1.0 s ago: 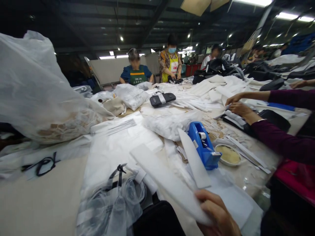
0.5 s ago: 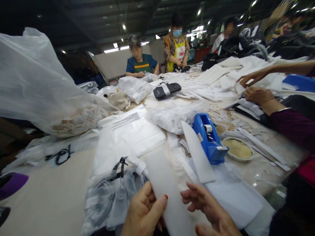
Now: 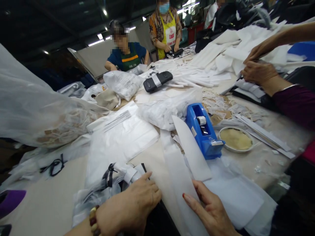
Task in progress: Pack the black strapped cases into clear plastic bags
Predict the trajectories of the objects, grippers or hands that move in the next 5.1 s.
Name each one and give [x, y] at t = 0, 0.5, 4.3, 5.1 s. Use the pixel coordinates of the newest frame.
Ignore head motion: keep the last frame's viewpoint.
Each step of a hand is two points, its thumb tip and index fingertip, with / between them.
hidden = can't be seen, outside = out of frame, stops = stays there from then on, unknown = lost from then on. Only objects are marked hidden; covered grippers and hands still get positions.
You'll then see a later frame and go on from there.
white foam strip: [184, 190] [173, 187] [153, 202] [153, 201]
black case with wrapped straps: [150, 218] [146, 200] [139, 225] outside
left hand: [144, 232]/[161, 203] [157, 206]/[159, 206] [145, 231]/[142, 216] [140, 232]/[139, 219]
right hand: [187, 195]/[182, 188] [180, 198]/[176, 192] [167, 235]/outside [159, 226]/[167, 235]

